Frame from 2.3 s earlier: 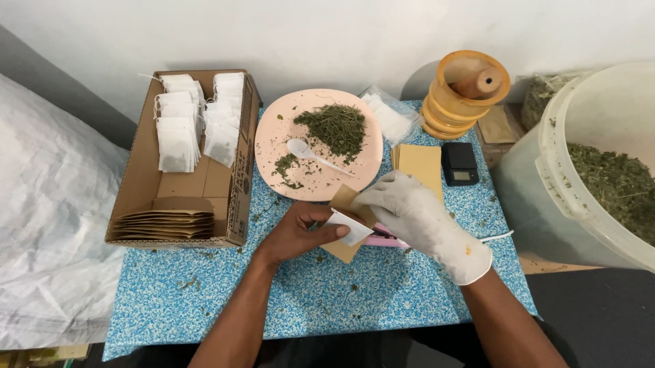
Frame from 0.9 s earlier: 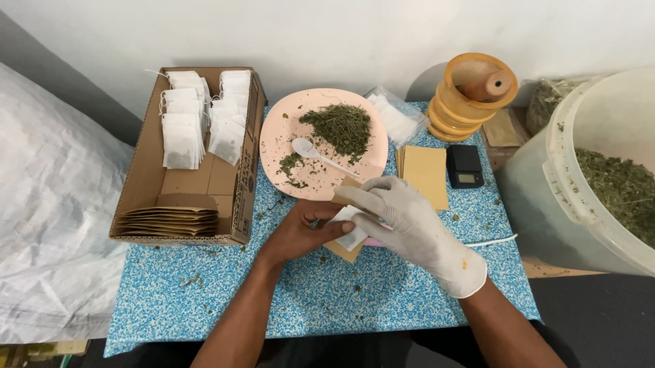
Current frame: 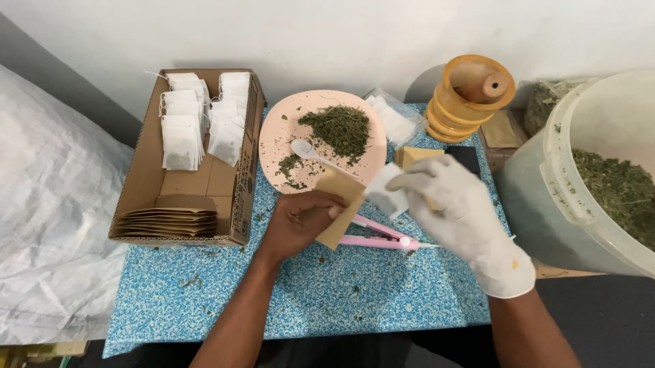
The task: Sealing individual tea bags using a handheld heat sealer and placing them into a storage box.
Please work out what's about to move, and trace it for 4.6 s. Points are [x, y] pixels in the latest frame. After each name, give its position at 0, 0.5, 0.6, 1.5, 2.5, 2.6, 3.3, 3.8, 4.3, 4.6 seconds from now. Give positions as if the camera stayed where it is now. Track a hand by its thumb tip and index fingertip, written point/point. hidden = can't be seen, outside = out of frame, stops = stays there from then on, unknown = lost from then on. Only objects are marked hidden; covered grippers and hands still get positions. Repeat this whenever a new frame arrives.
brown paper pouch: [337, 206] [343, 217] [346, 221] [340, 246] [341, 249] [342, 249] [364, 244] [358, 245] stops
white filled tea bag: [388, 191] [384, 192] [377, 211] hidden hidden hidden hidden hidden hidden hidden
left hand: [341, 212]/[345, 208] [343, 218]/[334, 236] [351, 224]/[337, 243] [355, 231]/[361, 215] [349, 225]/[349, 225] [350, 224]/[352, 223] [369, 243]/[378, 223] [376, 270]/[382, 205] [374, 272]/[382, 208] [378, 280]/[382, 208]
right hand: [406, 191]/[389, 186] [379, 198]/[376, 191] [365, 206]/[368, 202] [355, 228]/[364, 232] [364, 216]/[369, 218] [365, 218]/[370, 220] [365, 233]/[353, 236] [366, 232]/[363, 240] [353, 242]/[345, 248] [350, 235]/[342, 239]

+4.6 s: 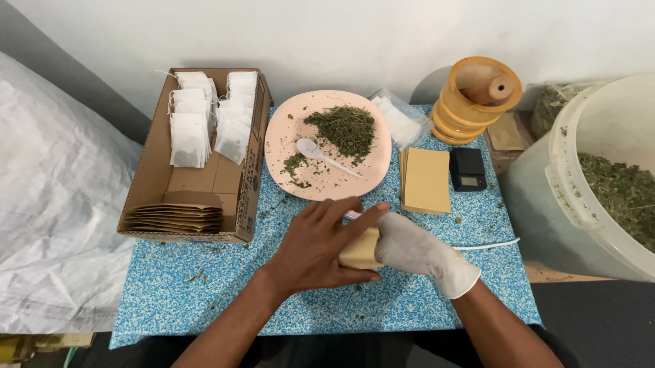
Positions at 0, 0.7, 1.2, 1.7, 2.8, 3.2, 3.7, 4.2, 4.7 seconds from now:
brown paper pouch: [359, 249] [361, 247] [357, 236] [348, 226] [348, 225] [346, 223] [340, 219] [338, 220] [334, 219]
white filled tea bag: hidden hidden hidden [397, 198] [375, 198] [366, 202] [356, 201] [350, 207] [345, 209]
left hand: [381, 280]/[386, 208] [370, 276]/[370, 212] [366, 256]/[360, 203] [365, 253]/[339, 202] [375, 258]/[337, 198] [369, 253]/[332, 198] [362, 244]/[325, 196] [358, 237]/[325, 198] [351, 230]/[321, 203]
right hand: [353, 235]/[345, 239] [349, 219]/[343, 225] [355, 235]/[345, 214] [408, 200]/[400, 180] [377, 206]/[371, 187] [374, 205]/[360, 198] [359, 213]/[351, 186] [362, 211]/[355, 205] [354, 214]/[343, 206]

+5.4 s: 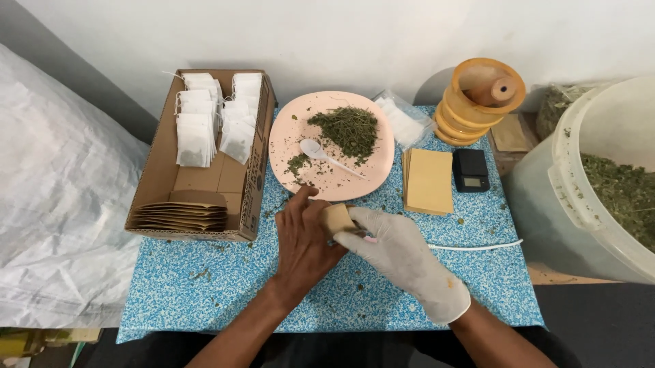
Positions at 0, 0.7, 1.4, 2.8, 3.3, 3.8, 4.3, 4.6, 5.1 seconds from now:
brown paper pouch: [337, 219] [331, 243] [333, 241] [339, 241] [344, 246] [342, 239] [336, 229] [337, 228] [327, 219]
left hand: [352, 231]/[329, 208] [322, 252]/[351, 220] [321, 252]/[350, 217] [328, 248]/[354, 219] [334, 252]/[359, 223] [320, 252]/[347, 202] [333, 248]/[346, 197] [350, 245]/[362, 204] [331, 219]/[342, 209]
right hand: [340, 236]/[335, 223] [352, 249]/[342, 253] [341, 259]/[342, 257] [342, 252]/[338, 242] [366, 255]/[370, 253] [345, 250]/[335, 234] [357, 247]/[340, 232] [359, 231]/[347, 205] [343, 237]/[348, 218]

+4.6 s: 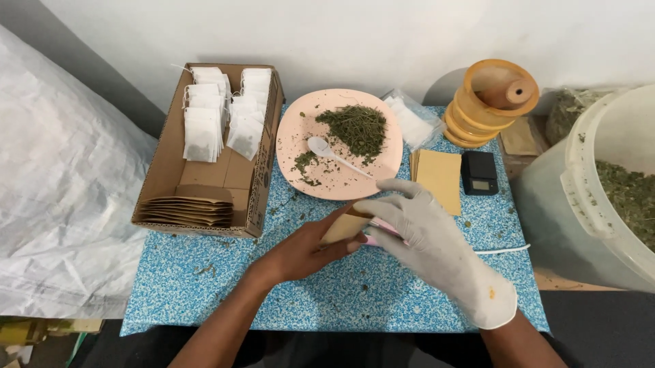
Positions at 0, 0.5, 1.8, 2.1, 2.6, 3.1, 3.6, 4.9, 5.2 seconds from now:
brown paper pouch: [345, 227] [334, 218] [346, 231] [345, 236] [346, 243] [345, 248] [352, 227] [319, 199] [327, 203]
pink handheld heat sealer: [381, 233] [381, 233] [381, 233] [381, 233] [381, 233] [381, 233] [381, 233] [377, 231] [403, 210]
left hand: [359, 245]/[371, 204] [339, 218]/[349, 208] [332, 226]/[334, 224] [331, 214]/[335, 220] [332, 214]/[338, 212] [331, 209]/[343, 201] [354, 231]/[358, 225] [319, 201]/[324, 193] [321, 208]/[328, 198]
right hand: [368, 231]/[358, 204] [352, 237]/[356, 218] [348, 225]/[349, 225] [348, 225]/[345, 213] [348, 222]/[345, 212] [359, 218]/[354, 225] [365, 203]/[356, 208] [374, 251]/[380, 219] [406, 230]/[403, 216]

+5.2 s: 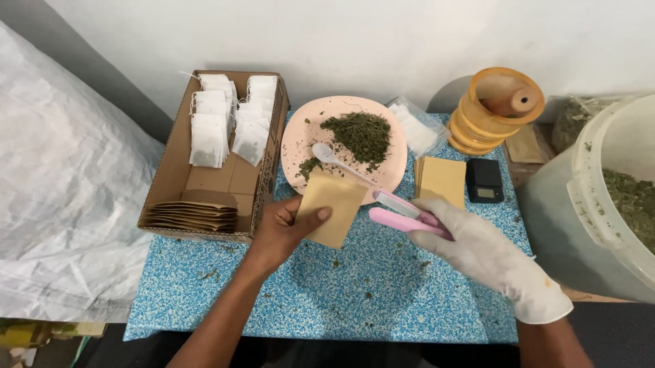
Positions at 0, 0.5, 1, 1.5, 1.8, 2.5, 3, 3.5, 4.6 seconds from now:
brown paper pouch: [332, 209] [352, 228] [355, 230] [354, 230] [355, 238] [352, 242] [350, 237] [346, 237] [346, 241]
pink handheld heat sealer: [407, 217] [390, 218] [382, 215] [381, 214] [373, 220] [367, 227] [364, 228] [356, 238] [357, 244]
left hand: [325, 213]/[333, 204] [350, 231]/[357, 219] [360, 232]/[363, 229] [356, 232]/[360, 227] [351, 232]/[347, 198] [347, 229]/[347, 207] [344, 235]/[348, 207] [354, 240]/[351, 226] [329, 236]/[349, 199]
right hand: [410, 237]/[408, 223] [394, 239]/[387, 207] [381, 233]/[380, 202] [384, 229]/[380, 203] [373, 236]/[372, 210] [369, 241]/[366, 217] [363, 240]/[362, 223] [358, 250]/[365, 240] [362, 255]/[364, 240]

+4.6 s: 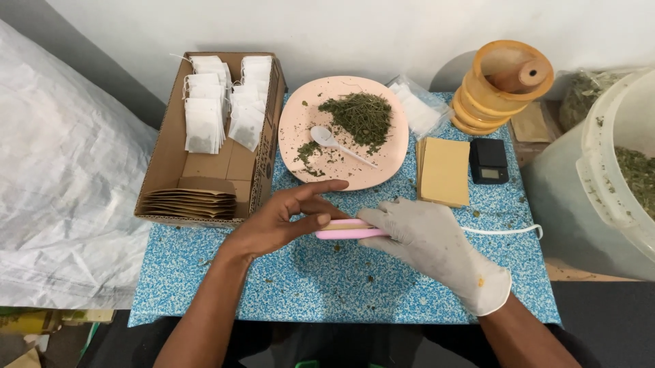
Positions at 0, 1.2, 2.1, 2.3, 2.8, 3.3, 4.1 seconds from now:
brown paper pouch: [346, 227] [356, 222] [347, 222] [357, 219] [364, 217] [371, 214] hidden
pink handheld heat sealer: [357, 229] [361, 225] [359, 224] [364, 221] [366, 222] [372, 213] [372, 213]
left hand: [328, 222]/[348, 183] [349, 216]/[353, 171] [326, 190]/[354, 188] [347, 220]/[363, 207] [352, 238]/[376, 226] [350, 225]/[357, 219] [354, 238]/[363, 210]
right hand: [362, 241]/[365, 225] [365, 238]/[359, 217] [366, 236]/[357, 214] [369, 233]/[360, 212] [367, 237]/[361, 215] [376, 228]/[367, 207] [374, 230]/[371, 208]

